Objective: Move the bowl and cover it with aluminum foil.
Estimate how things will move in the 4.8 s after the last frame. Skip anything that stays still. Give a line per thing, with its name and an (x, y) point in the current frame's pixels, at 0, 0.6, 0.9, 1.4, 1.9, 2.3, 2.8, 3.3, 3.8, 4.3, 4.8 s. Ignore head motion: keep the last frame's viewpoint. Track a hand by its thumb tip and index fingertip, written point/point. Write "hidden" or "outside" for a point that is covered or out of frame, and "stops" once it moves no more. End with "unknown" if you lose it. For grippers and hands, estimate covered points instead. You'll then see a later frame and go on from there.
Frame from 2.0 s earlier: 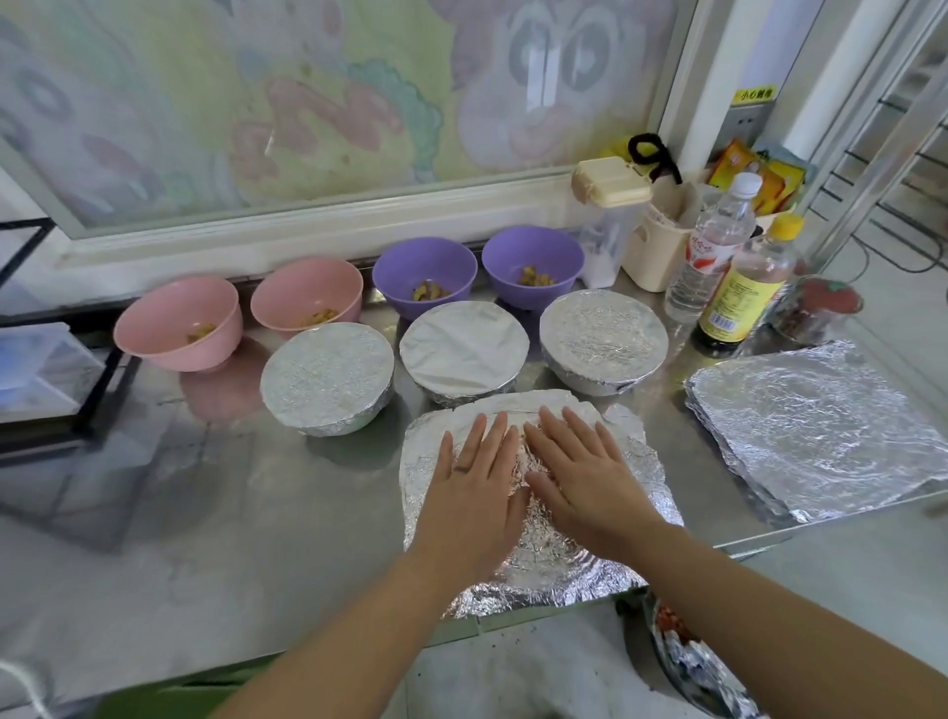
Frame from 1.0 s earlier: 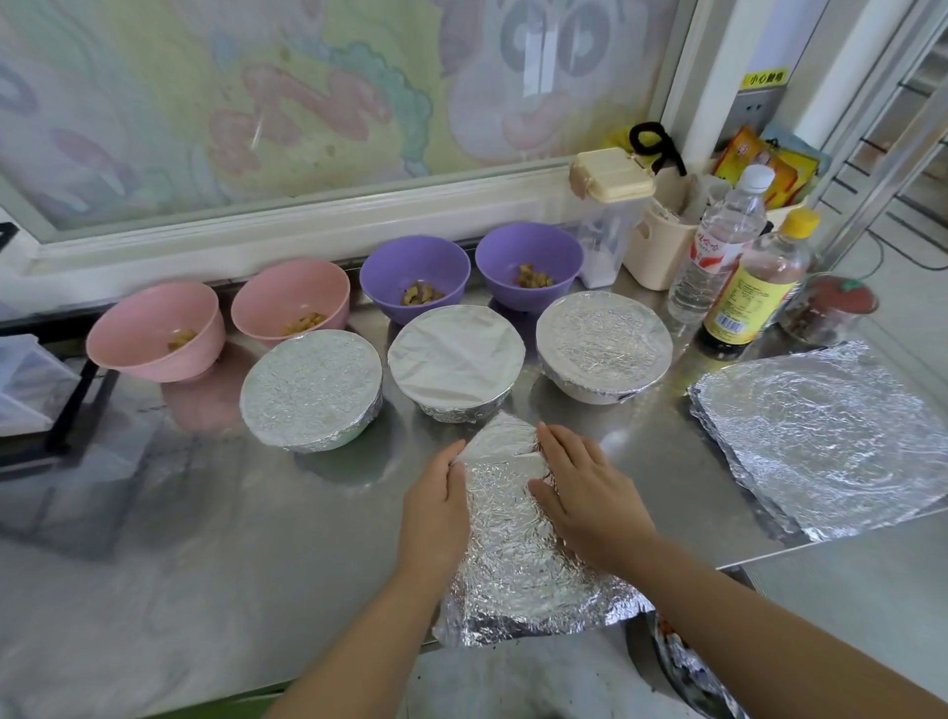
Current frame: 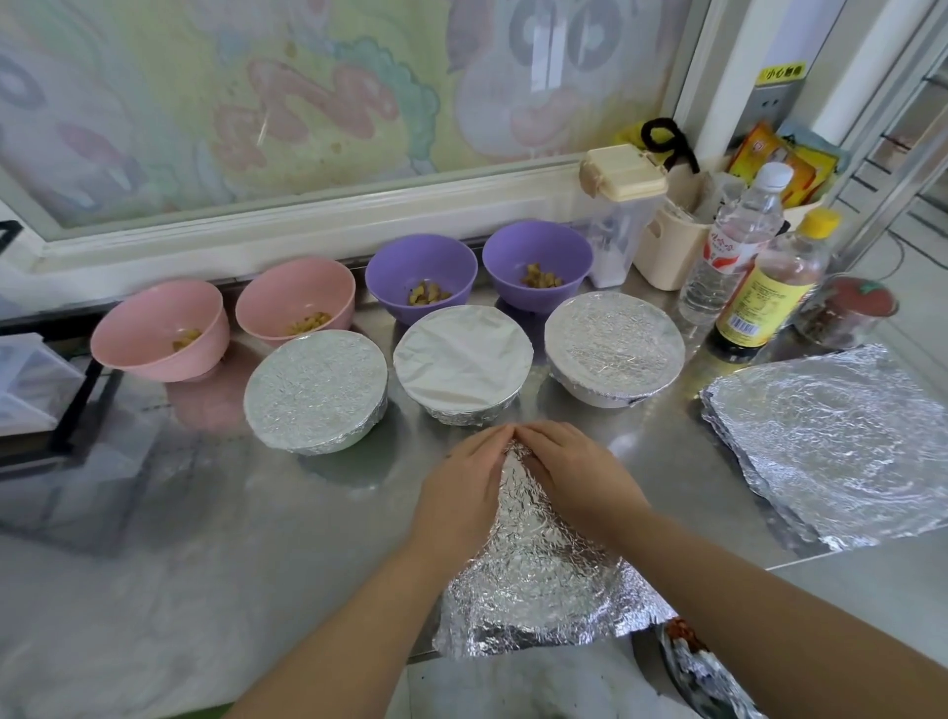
left hand: (498, 454)/(510, 419) (482, 444)/(501, 438) (493, 444)/(502, 417) (540, 492)/(533, 437) (541, 493)/(529, 433) (540, 492)/(525, 438) (515, 479)/(475, 422) (503, 470)/(491, 428) (492, 479)/(475, 438) (514, 444)/(524, 414) (503, 446)/(520, 426)
right hand: (527, 461)/(515, 432) (524, 463)/(512, 431) (591, 421)/(583, 391) (590, 500)/(602, 458) (593, 479)/(592, 460) (573, 452)/(560, 436) (573, 460)/(573, 425) (581, 492)/(593, 455) (591, 483)/(560, 474) (598, 477)/(581, 450) (609, 506)/(612, 470)

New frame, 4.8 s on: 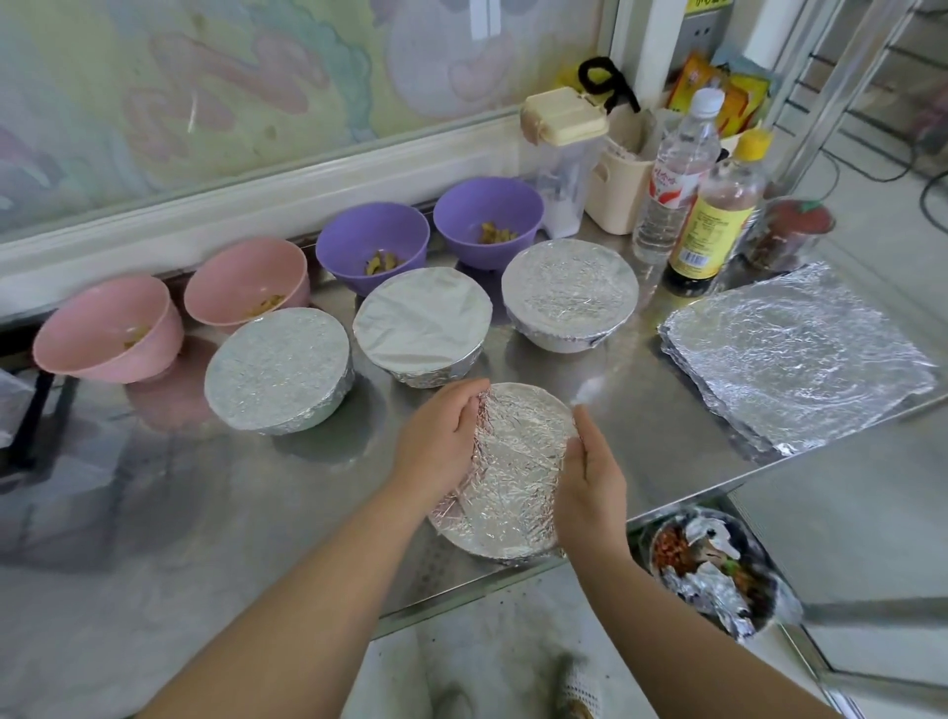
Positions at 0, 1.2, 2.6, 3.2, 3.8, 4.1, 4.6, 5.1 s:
bowl covered with crinkled aluminum foil: (508, 471) (514, 472) (517, 490) (515, 498) (512, 497) (515, 496) (517, 497) (506, 469)
left hand: (471, 399)/(487, 379) (437, 424)/(454, 403) (465, 420)/(482, 431) (472, 420)/(466, 421) (471, 410)/(491, 415) (467, 411)/(487, 411) (462, 413)/(486, 411) (424, 425)/(450, 425)
right hand: (577, 442)/(579, 409) (501, 389)/(495, 403) (490, 404)/(501, 421) (481, 406)/(481, 417) (483, 405)/(482, 412) (480, 407)/(478, 416) (479, 410)/(492, 422) (489, 388)/(485, 365)

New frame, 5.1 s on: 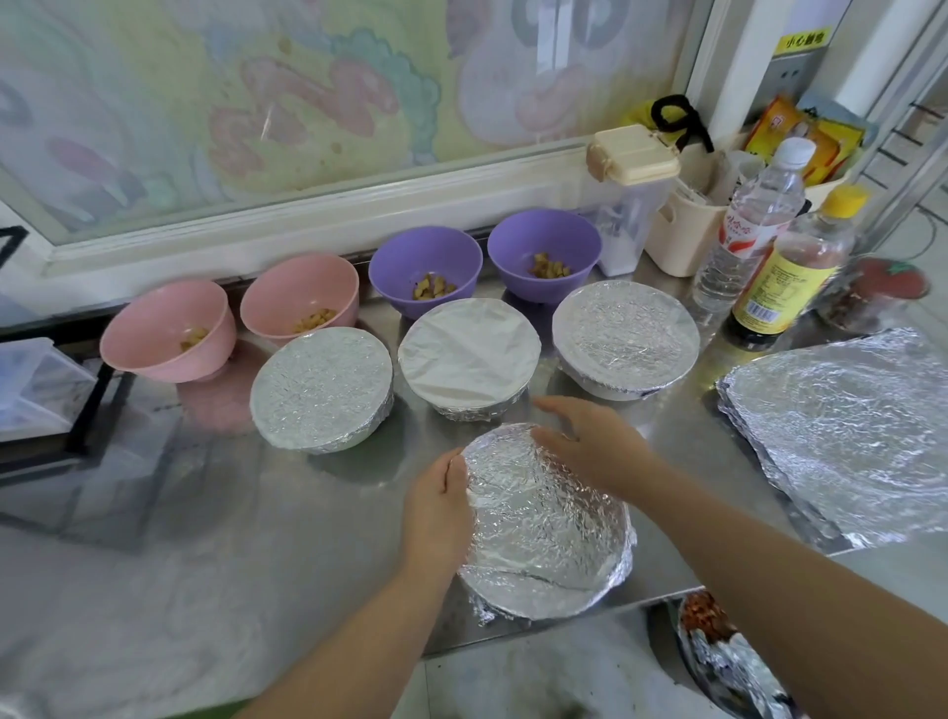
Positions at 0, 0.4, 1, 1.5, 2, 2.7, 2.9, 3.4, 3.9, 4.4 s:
bowl covered with crinkled aluminum foil: (541, 520) (531, 526) (534, 527) (548, 540) (559, 524) (555, 533) stops
left hand: (460, 463)/(486, 466) (480, 434)/(497, 421) (484, 443)/(497, 448) (505, 443)/(512, 468) (480, 460)/(478, 435) (526, 438)/(531, 451) (536, 435)/(521, 461) (535, 437)/(534, 453) (530, 436)/(536, 447) (523, 438)/(527, 453)
right hand: (530, 432)/(527, 405) (575, 447)/(563, 461) (563, 440)/(550, 443) (530, 437)/(545, 461) (566, 429)/(570, 408) (568, 441)/(557, 447) (568, 439)/(558, 449) (548, 441)/(531, 435) (545, 443)/(542, 445) (526, 437)/(537, 452)

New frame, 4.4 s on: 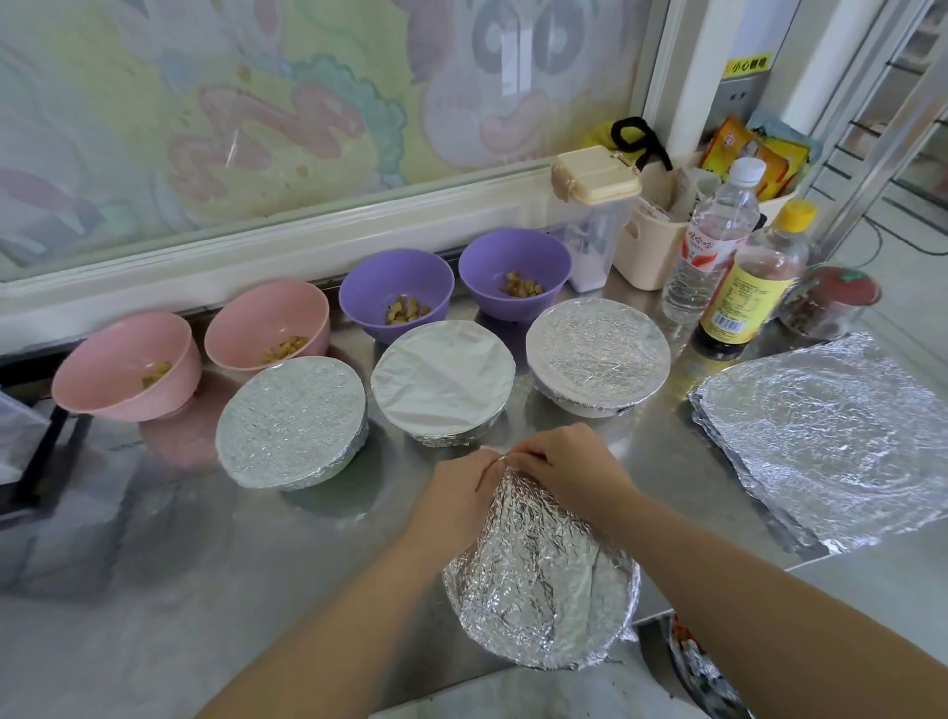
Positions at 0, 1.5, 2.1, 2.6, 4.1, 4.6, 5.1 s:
bowl covered with crinkled aluminum foil: (541, 563) (540, 531) (547, 538) (546, 545) (548, 488) stops
left hand: (502, 462)/(507, 476) (493, 444)/(506, 444) (494, 450)/(492, 452) (496, 450)/(511, 442) (562, 569)/(568, 533) (563, 574)/(559, 525) (562, 567)/(556, 526)
right hand: (505, 461)/(517, 475) (518, 439)/(514, 444) (507, 441)/(503, 448) (508, 445)/(504, 449) (600, 569)/(586, 538) (605, 586)/(588, 540) (595, 556)/(595, 545)

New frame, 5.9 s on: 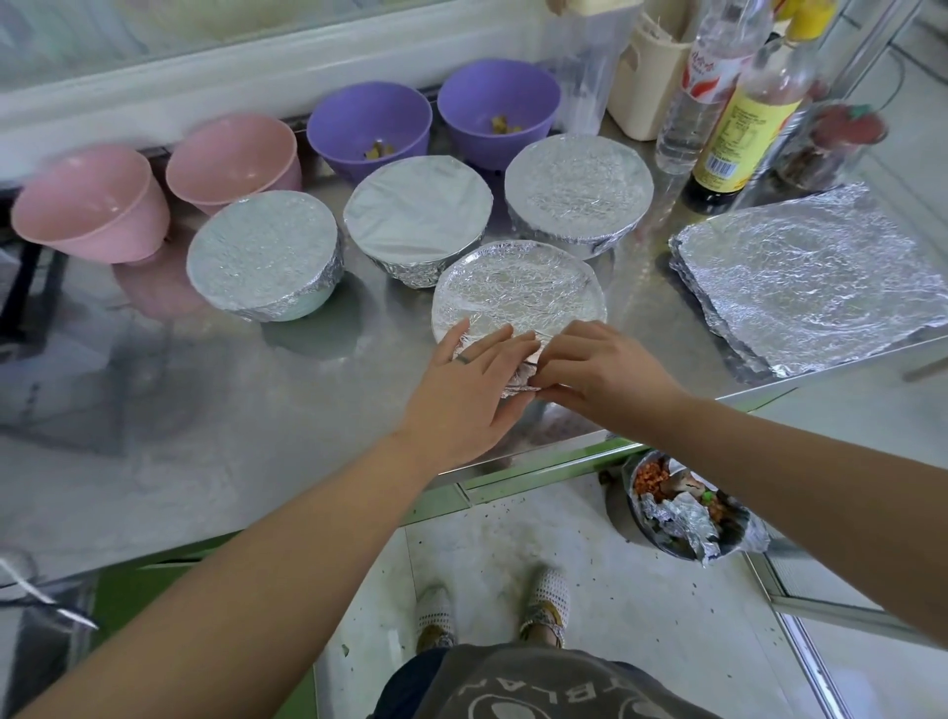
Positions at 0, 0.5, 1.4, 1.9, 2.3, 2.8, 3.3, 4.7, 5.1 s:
left hand: (526, 390)/(524, 344) (512, 385)/(523, 355) (527, 382)/(535, 355) (443, 366)/(456, 330) (466, 375)/(457, 350) (486, 386)/(484, 379) (500, 385)/(503, 393) (468, 370)/(465, 354) (481, 373)/(494, 360)
right hand: (533, 391)/(537, 389) (572, 388)/(564, 363) (566, 366)/(549, 347) (491, 390)/(482, 335) (501, 382)/(490, 355) (500, 371)/(488, 347) (509, 376)/(488, 347) (509, 374)/(488, 346) (484, 367)/(476, 334)

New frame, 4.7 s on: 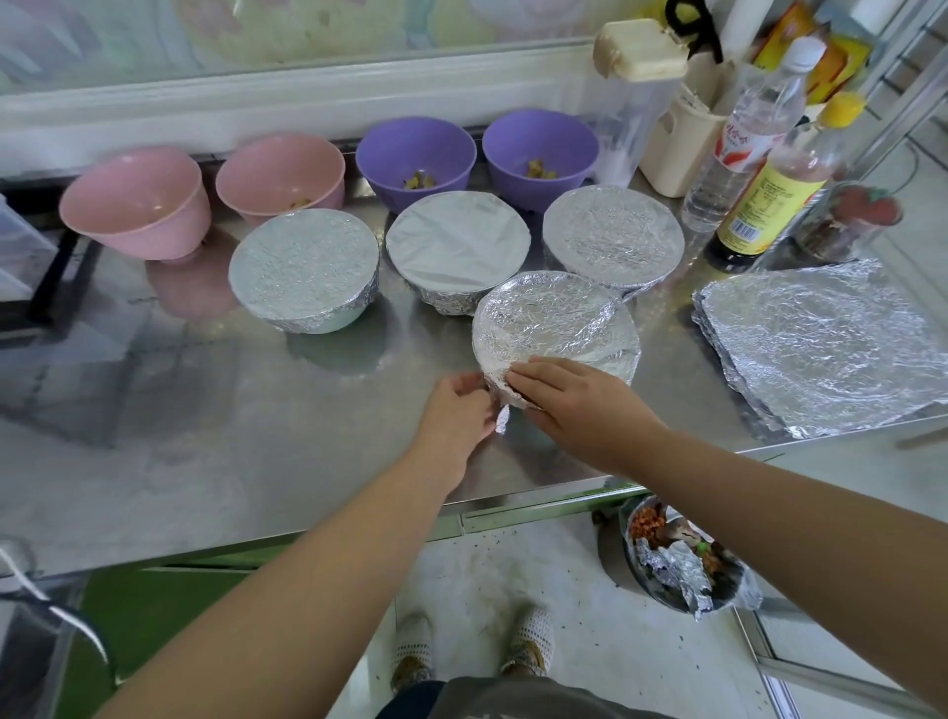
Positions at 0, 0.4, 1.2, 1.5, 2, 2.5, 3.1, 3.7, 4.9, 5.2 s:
bowl covered with crinkled aluminum foil: (555, 341) (556, 340) (559, 339) (564, 337) (565, 338) (554, 341) (562, 351) (570, 347) stops
left hand: (492, 400)/(491, 384) (505, 405)/(518, 393) (479, 375)/(487, 362) (492, 347)/(516, 356) (493, 334)/(521, 360) (503, 310)/(507, 312) (473, 323)/(508, 317) (544, 425)/(539, 411) (521, 416)/(523, 422) (543, 427)/(545, 403)
right hand: (532, 409)/(514, 379) (510, 400)/(503, 366) (504, 396)/(493, 356) (519, 399)/(500, 359) (516, 398)/(497, 362) (571, 316)/(587, 276) (593, 332)/(638, 310) (550, 423)/(523, 378) (539, 419)/(521, 384) (544, 417)/(526, 380)

